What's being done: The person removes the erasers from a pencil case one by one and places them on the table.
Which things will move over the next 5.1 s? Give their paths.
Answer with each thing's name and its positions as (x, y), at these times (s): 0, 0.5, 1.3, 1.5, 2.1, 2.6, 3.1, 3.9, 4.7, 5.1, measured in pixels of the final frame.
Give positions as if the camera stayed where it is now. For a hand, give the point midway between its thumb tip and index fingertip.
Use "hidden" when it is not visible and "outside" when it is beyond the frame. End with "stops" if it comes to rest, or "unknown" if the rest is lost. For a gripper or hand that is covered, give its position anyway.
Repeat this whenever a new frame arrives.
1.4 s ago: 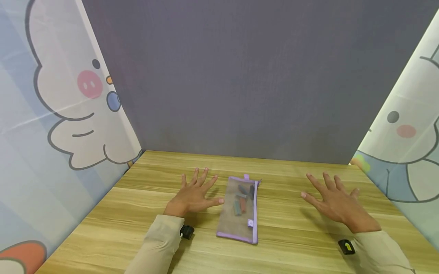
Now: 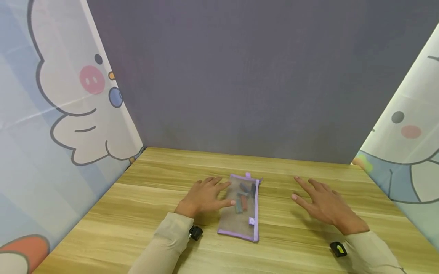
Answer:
left hand: (232, 195) (234, 197) (231, 195) (231, 196) (242, 198) (248, 202) (248, 203) (247, 207) (249, 201) (248, 207)
right hand: (298, 189) (295, 191) (287, 197) (284, 198) (274, 196) (272, 192) (267, 189) (264, 188) stops

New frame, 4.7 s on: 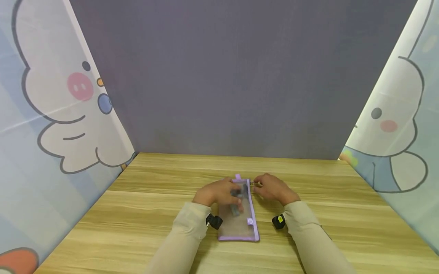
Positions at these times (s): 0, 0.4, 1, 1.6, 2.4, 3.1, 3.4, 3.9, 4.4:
left hand: (242, 200) (242, 206) (244, 202) (246, 206) (249, 203) stops

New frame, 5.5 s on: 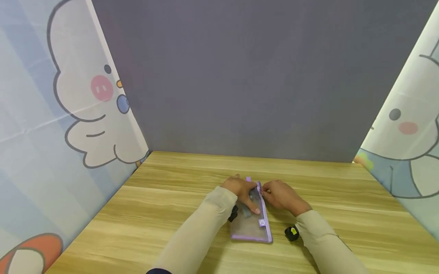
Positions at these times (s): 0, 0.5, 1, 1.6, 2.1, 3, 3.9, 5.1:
right hand: (263, 198) (264, 200) (265, 201) (264, 200) (264, 199) (265, 201) (268, 204) (269, 205)

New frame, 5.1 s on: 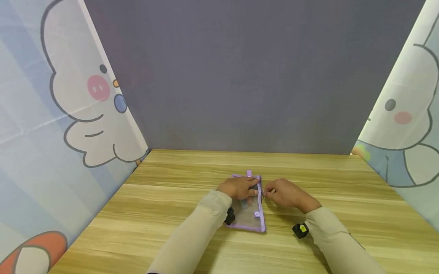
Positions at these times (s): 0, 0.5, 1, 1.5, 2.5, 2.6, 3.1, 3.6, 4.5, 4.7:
right hand: (266, 199) (266, 202) (267, 205) (269, 207) (267, 204) (267, 203) (266, 204) (268, 207) stops

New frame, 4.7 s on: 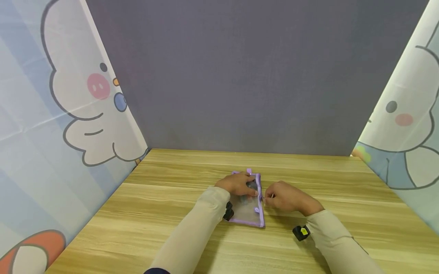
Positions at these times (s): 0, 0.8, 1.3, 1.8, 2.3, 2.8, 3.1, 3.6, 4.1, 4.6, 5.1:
right hand: (269, 207) (270, 208) (268, 209) (269, 216) (274, 226) (276, 228) (278, 226) (275, 229) (277, 232) (279, 229) (278, 229)

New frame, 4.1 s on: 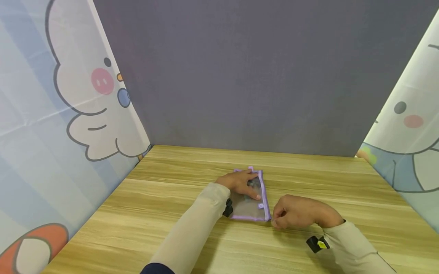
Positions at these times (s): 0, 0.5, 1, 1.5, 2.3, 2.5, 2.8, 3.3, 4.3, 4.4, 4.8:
left hand: (261, 188) (261, 188) (260, 188) (260, 191) (268, 194) (270, 196) (272, 196) (271, 196) (265, 193) stops
right hand: (280, 233) (281, 230) (281, 229) (279, 229) (274, 226) (274, 224) (273, 223) (273, 223) (271, 212) (269, 210) (269, 208)

